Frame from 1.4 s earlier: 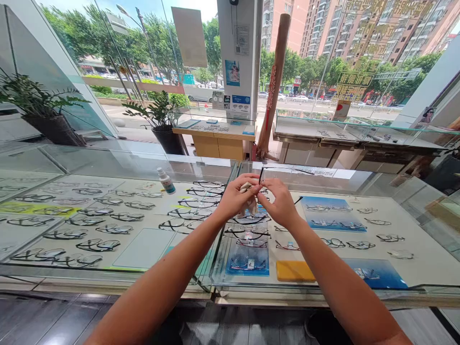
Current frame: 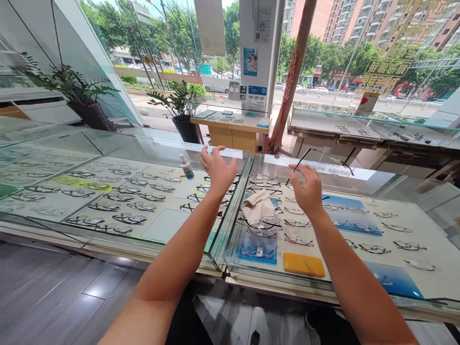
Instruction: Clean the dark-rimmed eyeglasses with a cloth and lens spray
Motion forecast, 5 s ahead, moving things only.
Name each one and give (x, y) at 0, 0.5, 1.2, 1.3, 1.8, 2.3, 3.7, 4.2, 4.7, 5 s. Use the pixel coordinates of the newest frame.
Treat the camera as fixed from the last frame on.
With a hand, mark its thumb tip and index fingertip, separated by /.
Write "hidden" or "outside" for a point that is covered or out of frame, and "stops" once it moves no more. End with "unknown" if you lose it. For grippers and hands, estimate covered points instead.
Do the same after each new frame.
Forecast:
dark-rimmed eyeglasses: (310, 165) (307, 166) (306, 165) (306, 165) (303, 164) (283, 177) (292, 171) (294, 169) stops
small lens spray bottle: (187, 168) (184, 166) (218, 149) (231, 148) (260, 167) (258, 175) (223, 150) (181, 164) (182, 166) (183, 168)
left hand: (234, 162)/(225, 152) (215, 162)/(193, 160) (230, 154)/(224, 140) (241, 159)/(237, 147) (265, 167)/(264, 157) (260, 157)/(263, 175) (239, 150)/(236, 158) (191, 158)/(188, 158) (199, 154)/(188, 154) (209, 146)/(205, 141)
right hand: (291, 172)/(287, 168) (293, 172)/(286, 171) (291, 173)/(285, 173) (291, 173)/(285, 173) (290, 172)/(282, 175) (281, 180)/(274, 187) (289, 171)/(281, 173) stops

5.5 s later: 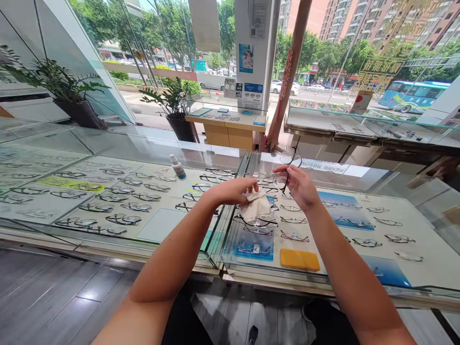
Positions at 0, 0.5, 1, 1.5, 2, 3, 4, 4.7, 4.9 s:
beige cleaning cloth: (255, 204) (254, 180) (250, 186) (258, 186) (262, 185) (261, 185) (258, 192) stops
left hand: (246, 203)/(256, 195) (252, 160)/(251, 168) (257, 164)/(255, 170) (263, 163)/(256, 176) (262, 165)/(260, 169) (263, 165)/(252, 175) (267, 170)/(261, 169) (267, 173)/(262, 174) (266, 174)/(263, 176)
right hand: (286, 168)/(278, 170) (286, 168)/(277, 170) (282, 174)/(275, 180) (289, 166)/(281, 172) (294, 162)/(288, 168) (292, 166)/(284, 171) (283, 171)/(273, 173) (281, 171)/(271, 171) (279, 173)/(268, 172)

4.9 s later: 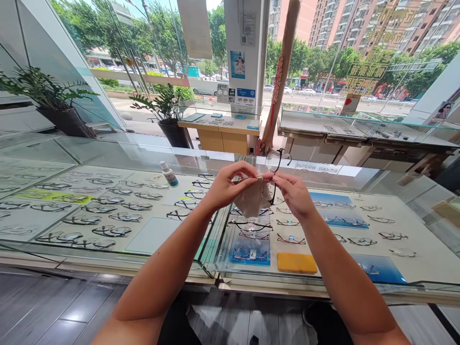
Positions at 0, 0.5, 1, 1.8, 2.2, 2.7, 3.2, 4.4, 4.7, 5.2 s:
dark-rimmed eyeglasses: (275, 174) (274, 175) (273, 174) (275, 176) (276, 176) (280, 174) (286, 171) (288, 170) (277, 176) (281, 174)
beige cleaning cloth: (252, 196) (252, 197) (251, 197) (252, 200) (252, 201) (256, 199) (260, 193) (263, 192) (258, 203) (255, 202)
left hand: (259, 179)/(256, 180) (260, 177)/(254, 178) (261, 179)/(256, 180) (260, 189)/(257, 187) (261, 188)/(258, 189) (262, 192)/(241, 198) (255, 186)/(241, 194) (252, 195)/(242, 187) (265, 191)/(258, 193) (262, 177)/(253, 179)
right hand: (272, 177)/(261, 176) (270, 178)/(259, 177) (268, 179)/(258, 178) (272, 178)/(262, 181) (273, 178)/(265, 181) (276, 175)/(269, 178) (283, 171)/(276, 173) (285, 170)/(279, 171) (275, 177)/(266, 180) (280, 173)/(271, 174)

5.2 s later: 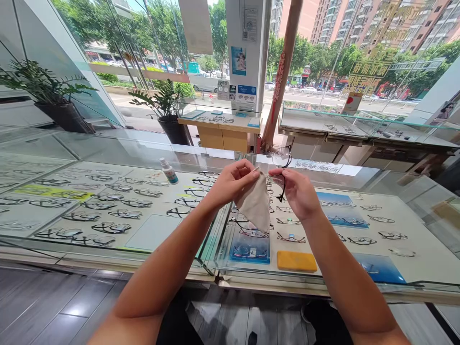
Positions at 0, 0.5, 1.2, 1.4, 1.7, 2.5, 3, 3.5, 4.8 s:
beige cleaning cloth: (256, 200) (261, 186) (262, 186) (263, 186) (265, 188) (264, 194) (264, 194) (263, 194) (267, 194)
left hand: (263, 174)/(254, 177) (262, 172)/(251, 174) (269, 176)/(258, 177) (269, 176)/(260, 179) (270, 178)/(262, 181) (273, 182)/(262, 180) (273, 181)/(261, 175) (271, 181)/(259, 174) (276, 187)/(273, 186)

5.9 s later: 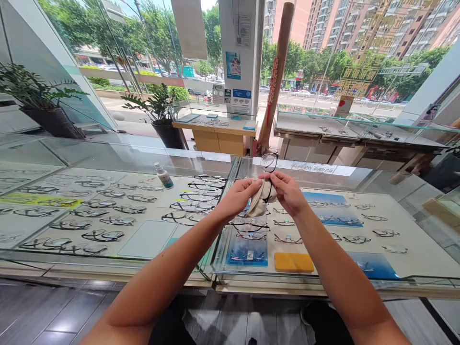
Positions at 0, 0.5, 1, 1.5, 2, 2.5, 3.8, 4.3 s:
dark-rimmed eyeglasses: (270, 174) (267, 176) (235, 152) (240, 156) (258, 164) (267, 175) stops
beige cleaning cloth: (259, 197) (262, 195) (249, 172) (251, 174) (254, 184) (256, 193) (262, 189) (261, 190)
left hand: (268, 181)/(269, 192) (266, 178)/(268, 184) (235, 156)/(240, 158) (241, 162)/(246, 167) (258, 172)/(252, 184) (268, 180)/(260, 190) (271, 191)/(272, 188) (268, 185)/(267, 178)
right hand: (269, 174)/(263, 178) (264, 176)/(262, 179) (258, 183)/(251, 186) (249, 189)/(255, 193) (270, 174)/(266, 173) (267, 177)/(262, 178) (268, 175)/(269, 176) (265, 175)/(266, 177)

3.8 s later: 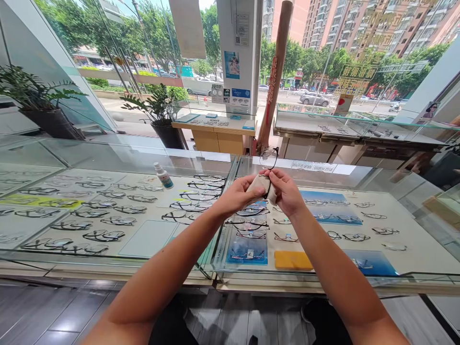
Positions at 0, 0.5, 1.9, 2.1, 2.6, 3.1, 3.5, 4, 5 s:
dark-rimmed eyeglasses: (269, 172) (268, 172) (259, 186) (257, 186) (260, 184) (257, 187) (255, 188) (258, 186) (258, 186)
beige cleaning cloth: (261, 188) (260, 189) (249, 179) (247, 179) (251, 176) (247, 180) (244, 181) (249, 176) (249, 178)
left hand: (270, 190)/(271, 187) (267, 183)/(266, 177) (252, 168)/(251, 180) (253, 168)/(252, 178) (257, 178)/(259, 176) (253, 170)/(252, 177) (251, 167)/(248, 179) (257, 178)/(253, 176) (262, 183)/(258, 179)
right hand: (267, 174)/(268, 175) (264, 174)/(265, 176) (260, 184)/(260, 187) (259, 184)/(256, 186) (262, 182)/(262, 185) (258, 185)/(258, 189) (255, 187)/(256, 192) (260, 184)/(260, 188) (259, 185)/(259, 188)

